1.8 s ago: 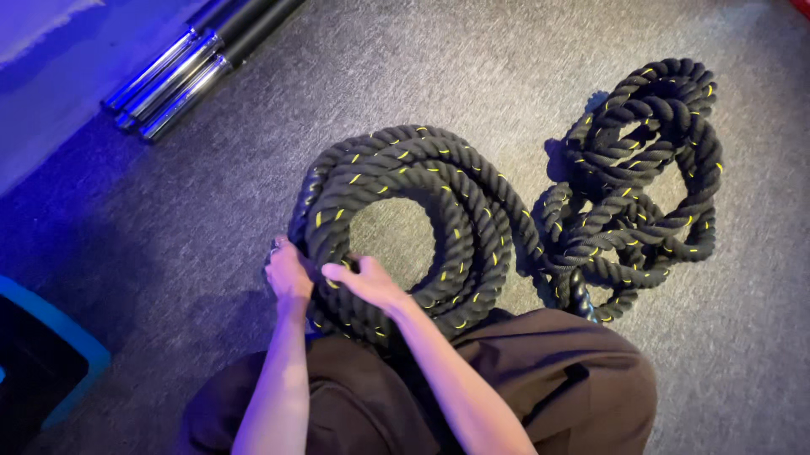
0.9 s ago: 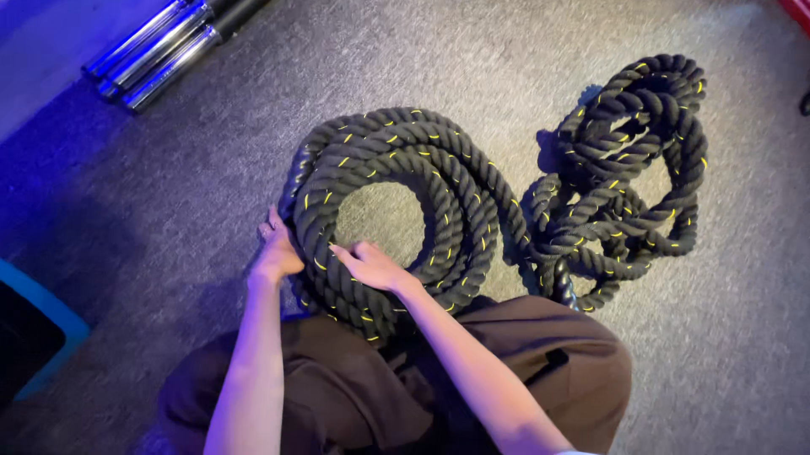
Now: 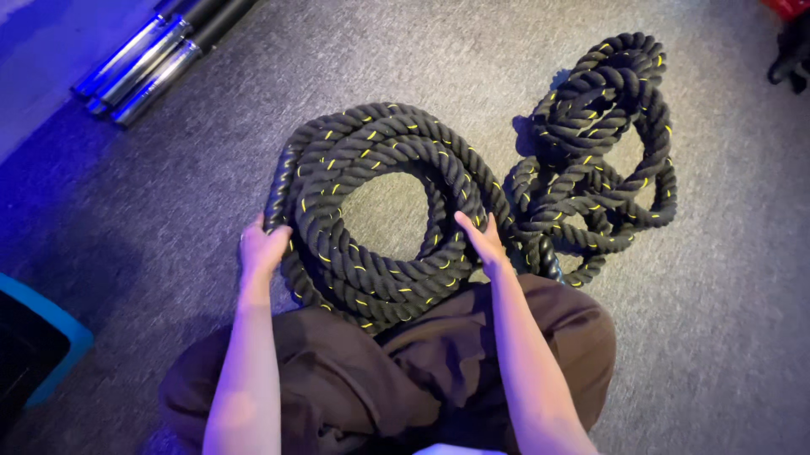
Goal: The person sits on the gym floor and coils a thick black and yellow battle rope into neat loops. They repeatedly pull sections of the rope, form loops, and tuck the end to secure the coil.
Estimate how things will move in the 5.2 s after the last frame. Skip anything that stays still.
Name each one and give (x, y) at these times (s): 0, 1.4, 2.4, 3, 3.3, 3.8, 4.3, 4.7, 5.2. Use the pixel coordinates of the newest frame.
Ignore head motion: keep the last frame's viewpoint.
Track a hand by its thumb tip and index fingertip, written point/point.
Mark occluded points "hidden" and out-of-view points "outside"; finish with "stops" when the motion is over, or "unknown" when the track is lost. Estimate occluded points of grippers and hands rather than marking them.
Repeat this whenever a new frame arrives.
black and yellow battle rope: (475, 200) (485, 146) (494, 177) (495, 171) (522, 166) (577, 175) (505, 182) (485, 170) (468, 168)
left hand: (292, 235)/(262, 217) (331, 149)/(274, 140) (387, 290)/(380, 268) (369, 276)/(373, 268) (375, 273)/(379, 269) (390, 248)/(397, 247) (433, 170)/(445, 170) (420, 233)/(426, 223) (408, 256)/(414, 232)
right hand: (452, 215)/(489, 209) (453, 163)/(478, 170) (486, 252)/(493, 229) (599, 174)/(608, 187) (548, 165)/(552, 152) (517, 236)/(529, 226) (551, 176)/(553, 171) (505, 177)/(507, 172) (565, 183)/(559, 181)

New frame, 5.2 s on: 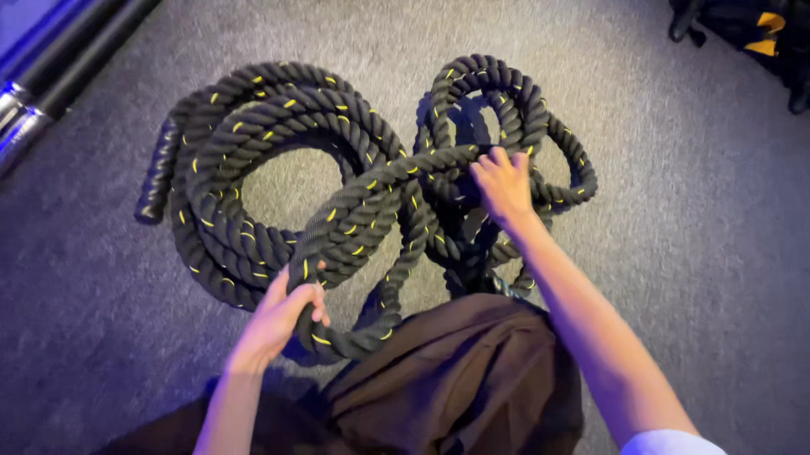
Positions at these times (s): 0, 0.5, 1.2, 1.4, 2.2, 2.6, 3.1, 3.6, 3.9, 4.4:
black and yellow battle rope: (373, 187) (381, 191) (376, 193) (379, 187) (418, 184) (467, 212) (457, 225) (443, 225) (442, 226) (458, 232)
left hand: (319, 300)/(324, 271) (329, 317)/(338, 286) (321, 308)/(324, 260) (320, 307)/(327, 270) (354, 306)/(346, 284) (424, 276)/(428, 255) (421, 266)/(414, 231) (430, 258)/(423, 214) (415, 251)/(420, 220) (414, 253)/(422, 227)
right hand: (485, 181)/(478, 180) (552, 243)/(544, 213) (554, 183)/(525, 195) (544, 233)/(547, 235) (554, 213)/(541, 208) (747, 217)/(759, 229) (580, 232)/(613, 220) (531, 267)/(539, 258) (529, 226)/(528, 226) (581, 242)/(595, 224)

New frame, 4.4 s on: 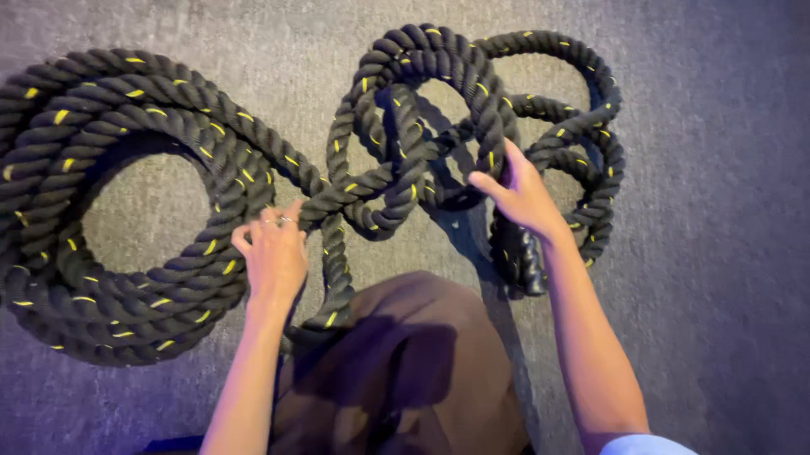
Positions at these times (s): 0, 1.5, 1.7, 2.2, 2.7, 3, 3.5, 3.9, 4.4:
black and yellow battle rope: (332, 198) (333, 210) (325, 204) (311, 210) (312, 180) (311, 181) (321, 171) (314, 179) (351, 184)
left hand: (298, 236)/(295, 203) (465, 303)/(471, 293) (464, 299)/(470, 292) (397, 228)/(349, 180) (394, 239)/(339, 176) (399, 247)/(344, 176) (394, 216)/(367, 150) (389, 216)/(349, 185) (368, 202)/(339, 182)
right hand: (475, 166)/(489, 137) (563, 152)/(572, 142) (525, 166)/(553, 150) (504, 137)/(553, 66) (368, 104)/(394, 57) (459, 147)/(480, 162) (479, 101)/(495, 73) (511, 114)/(539, 107) (516, 183)/(552, 151)

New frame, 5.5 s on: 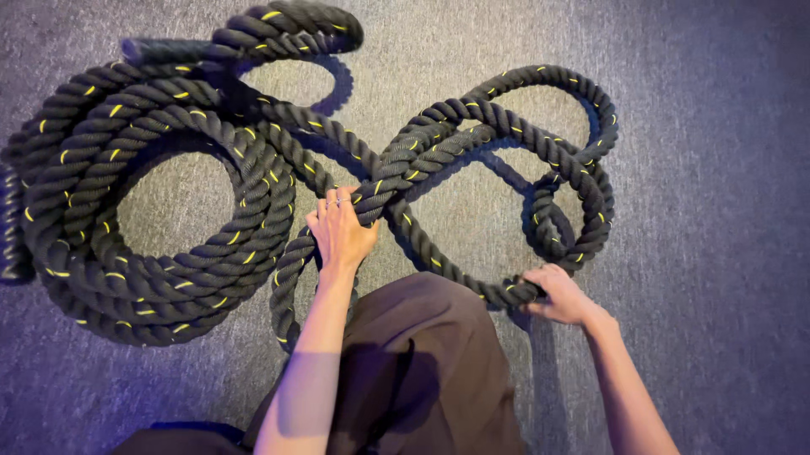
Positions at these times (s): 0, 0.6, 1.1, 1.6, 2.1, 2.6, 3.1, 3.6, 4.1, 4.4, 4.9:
right hand: (514, 311)/(517, 282) (375, 203)/(384, 202) (446, 211)/(460, 198) (388, 206)/(402, 188) (400, 253)/(424, 245) (442, 282)/(452, 253) (388, 243)/(393, 234) (429, 303)/(430, 289) (376, 197)/(382, 197) (480, 213)/(486, 193) (430, 182)/(446, 165)

